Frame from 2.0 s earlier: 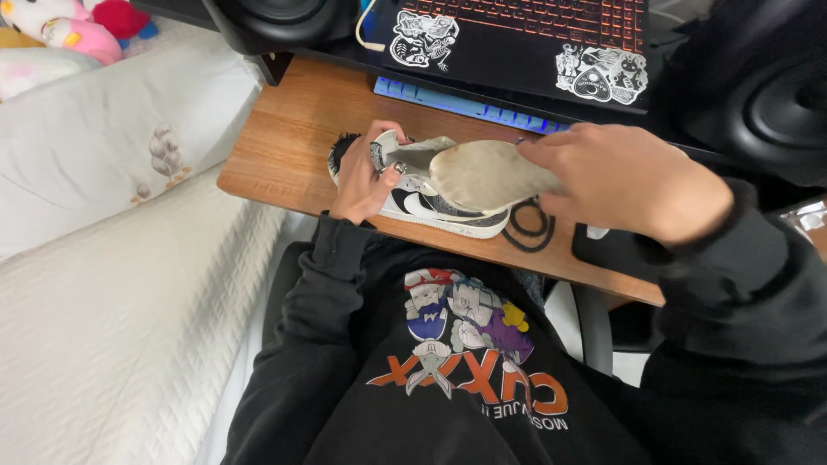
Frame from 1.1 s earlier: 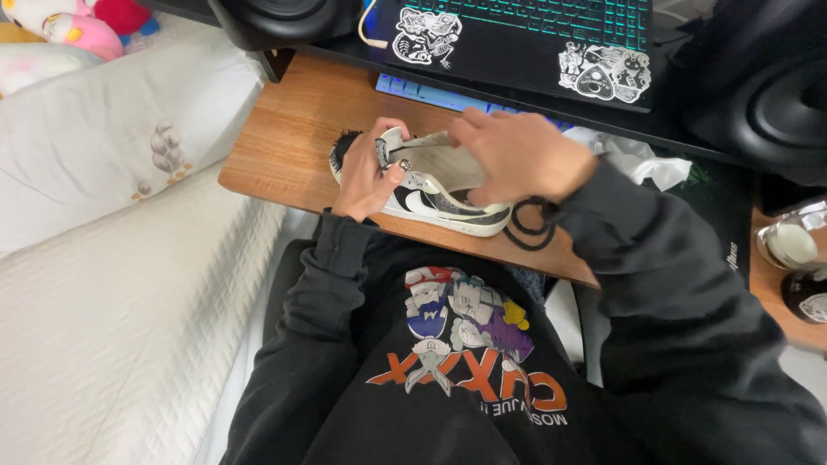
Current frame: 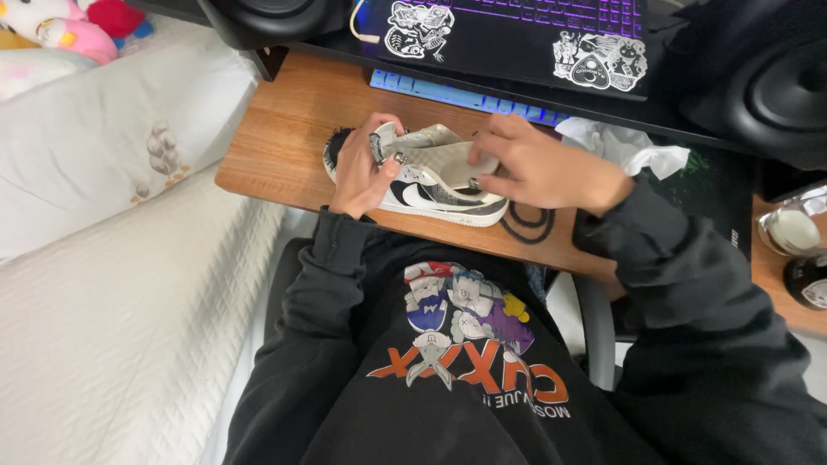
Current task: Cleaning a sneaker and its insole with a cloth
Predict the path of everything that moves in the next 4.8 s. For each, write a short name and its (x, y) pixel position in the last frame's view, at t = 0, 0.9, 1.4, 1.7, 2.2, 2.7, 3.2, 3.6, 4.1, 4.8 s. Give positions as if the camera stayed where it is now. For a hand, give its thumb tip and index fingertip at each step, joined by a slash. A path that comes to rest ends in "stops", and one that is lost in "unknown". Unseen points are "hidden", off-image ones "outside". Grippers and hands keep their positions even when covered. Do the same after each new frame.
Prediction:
black and white sneaker: (413, 189) (414, 187) (414, 186) (414, 184) (411, 183) (410, 184) (408, 195) (399, 188) (377, 166) (375, 166)
beige insole: (452, 165) (447, 155) (445, 154) (437, 152) (436, 152) (438, 153) (400, 153) (347, 137) (318, 116) (308, 123)
white cloth: (620, 150) (620, 150) (620, 150) (620, 150) (620, 150) (620, 150) (620, 150) (620, 150) (590, 161) (637, 162)
left hand: (405, 156)/(404, 131) (404, 159)/(402, 134) (403, 158)/(402, 135) (403, 154)/(402, 132) (404, 156)/(401, 132) (407, 164)/(393, 138) (402, 210)/(369, 199) (411, 160)/(391, 164) (381, 132)/(372, 127) (383, 143)/(360, 139)
right hand: (478, 183)/(481, 161) (478, 204)/(490, 199) (482, 213)/(495, 199) (471, 218)/(472, 190) (465, 223)/(481, 202) (473, 207)/(482, 191) (430, 124)/(442, 134) (377, 121)/(384, 120) (627, 155)/(616, 151) (645, 173)/(652, 162)

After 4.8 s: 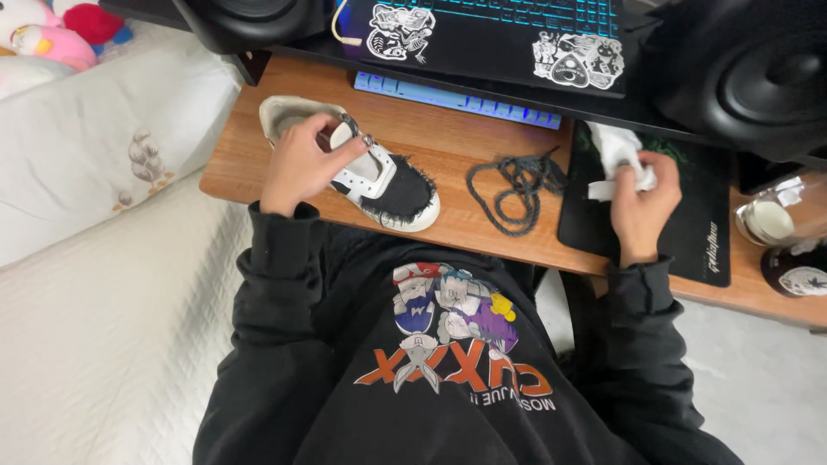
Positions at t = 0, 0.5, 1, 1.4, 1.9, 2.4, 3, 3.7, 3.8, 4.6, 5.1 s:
black and white sneaker: (362, 168) (363, 166) (360, 168) (345, 163) stops
white cloth: (620, 158) (649, 163) (557, 212) (460, 254) (461, 252) (463, 236) (448, 178) (472, 237) (474, 238) (466, 241) (479, 239)
dark gray shoelace: (517, 190) (517, 190) (517, 190) (517, 190) (517, 190) (525, 189) (549, 193) (535, 188) (536, 188) (522, 191) (495, 202)
left hand: (368, 145)/(346, 141) (344, 155)/(343, 119) (345, 148)/(318, 116) (463, 256)/(467, 211) (436, 237)/(436, 197) (427, 218)/(420, 201) (436, 217)/(424, 186) (464, 225)/(467, 189) (460, 225)/(469, 198) (454, 225)/(455, 195) (458, 227)/(449, 199)
right hand: (629, 168)/(635, 158) (662, 181)/(672, 188) (574, 218)/(579, 210) (462, 268)/(458, 246) (560, 146)/(574, 163) (554, 141)/(560, 140) (474, 197)/(459, 187) (456, 206)/(454, 196) (461, 208)/(459, 199) (476, 203)/(473, 198) (530, 179)/(533, 176)

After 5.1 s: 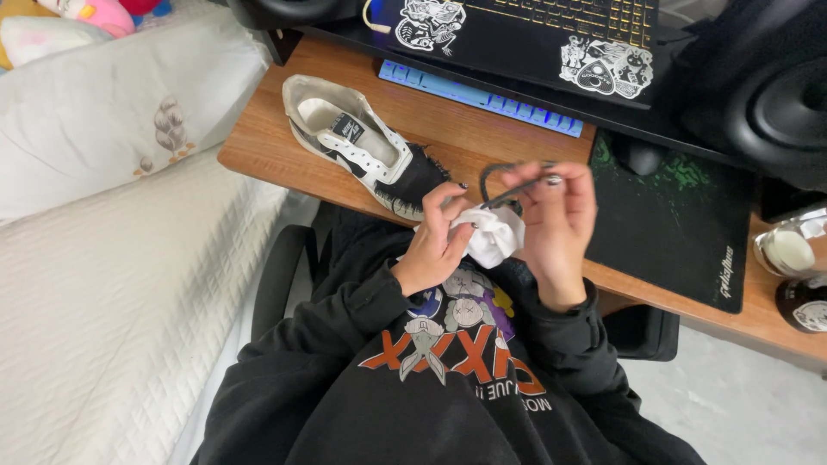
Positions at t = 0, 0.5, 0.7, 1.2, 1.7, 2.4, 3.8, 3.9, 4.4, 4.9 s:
white cloth: (488, 234) (481, 226) (473, 224) (471, 213) (475, 214) (477, 224) (479, 220) (479, 219) (476, 227) (481, 226)
dark gray shoelace: (509, 189) (529, 193) (533, 179) (527, 193) (525, 195) (535, 182) (522, 209) (527, 207) (542, 196) (548, 210)
left hand: (469, 224)/(462, 194) (455, 215)/(441, 187) (454, 216)/(438, 192) (456, 214)/(444, 194) (460, 220)/(452, 204) (466, 224)/(467, 209) (467, 224)/(471, 211) (468, 226)/(472, 213) stops
right hand: (546, 179)/(549, 176) (582, 190)/(596, 181) (494, 219)/(493, 196) (570, 189)/(568, 184) (626, 179)/(630, 182) (492, 223)/(486, 210) (563, 199)/(560, 195) (593, 187)/(588, 184) (493, 229)/(491, 219) (609, 180)/(604, 172)

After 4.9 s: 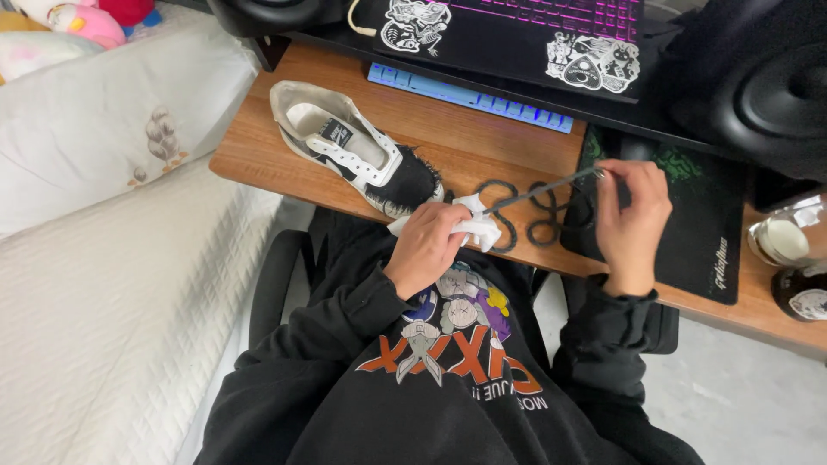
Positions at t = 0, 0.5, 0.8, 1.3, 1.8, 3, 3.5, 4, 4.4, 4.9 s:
white cloth: (473, 225) (472, 226) (473, 225) (473, 225) (471, 222) (470, 224) (469, 220) (468, 235) (477, 238) (480, 245)
dark gray shoelace: (536, 207) (501, 193) (536, 202) (546, 197) (541, 205) (577, 200) (560, 207) (543, 208) (533, 210) (561, 199)
left hand: (464, 228)/(467, 216) (462, 226)/(464, 215) (463, 228)/(466, 216) (463, 228)/(466, 215) (463, 226)/(465, 214) (460, 226)/(462, 215) (460, 224)/(461, 213) (456, 217)/(450, 209) (458, 209)/(440, 217) (455, 217)/(477, 194)
right hand: (599, 175)/(593, 167) (506, 209)/(498, 203) (597, 174)/(590, 168) (495, 209)/(482, 207) (606, 173)/(591, 158) (498, 216)/(494, 211) (633, 172)/(626, 171) (565, 182)/(562, 167) (558, 202)/(544, 195) (506, 232)/(487, 212)

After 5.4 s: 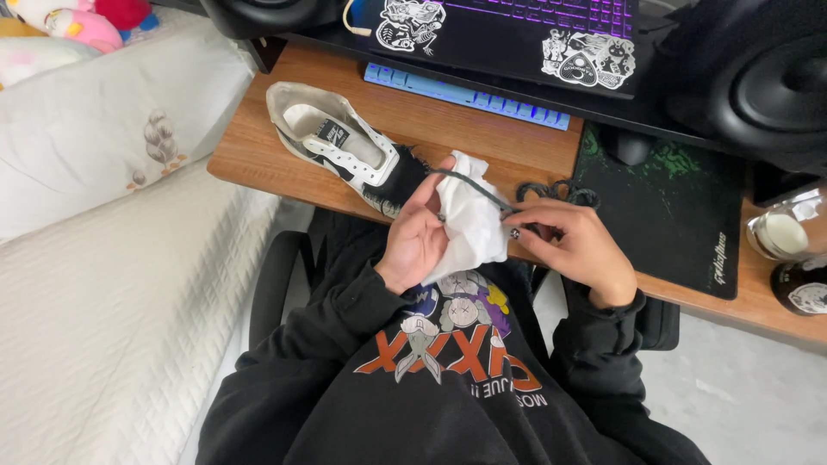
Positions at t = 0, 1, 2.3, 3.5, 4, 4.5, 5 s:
white cloth: (469, 222) (455, 241) (466, 252) stops
dark gray shoelace: (543, 195) (571, 200) (575, 205) (570, 203) (531, 211) (569, 201) (570, 202)
left hand: (443, 222)/(450, 164) (460, 210)/(472, 191) (469, 223)/(462, 194) (465, 225)/(472, 202) (460, 220)/(469, 209) (457, 216)/(462, 200) (455, 215)/(461, 201)
right hand: (520, 233)/(508, 221) (500, 229)/(495, 190) (490, 202)/(491, 195) (472, 228)/(476, 222) (539, 188)/(546, 181) (482, 222)/(485, 197) (481, 227)/(486, 192)

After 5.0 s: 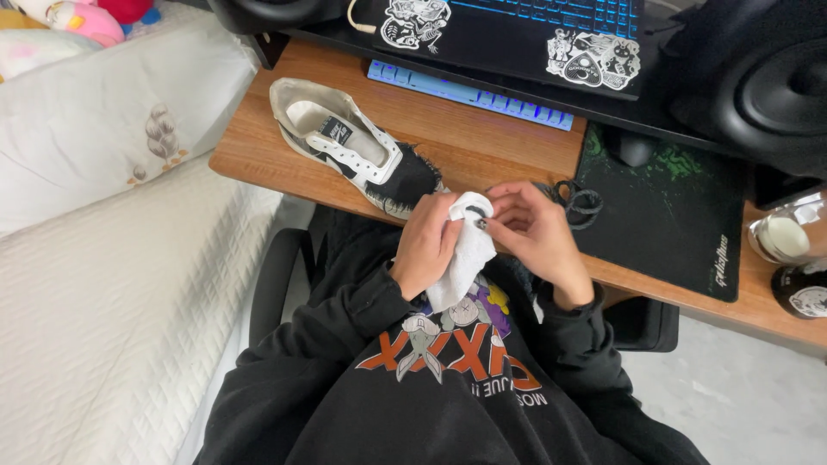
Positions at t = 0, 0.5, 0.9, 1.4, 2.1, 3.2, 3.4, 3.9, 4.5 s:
dark gray shoelace: (574, 201) (571, 201) (541, 208) (530, 210) (520, 203) (571, 194) (535, 212) (573, 200) (547, 201)
right hand: (484, 225)/(490, 190) (490, 224)/(483, 198) (584, 176)/(582, 168) (531, 197)/(536, 168) (520, 211)/(511, 203) (506, 208)/(497, 200) (542, 190)/(532, 183) (479, 234)/(479, 184) (517, 230)/(518, 215)

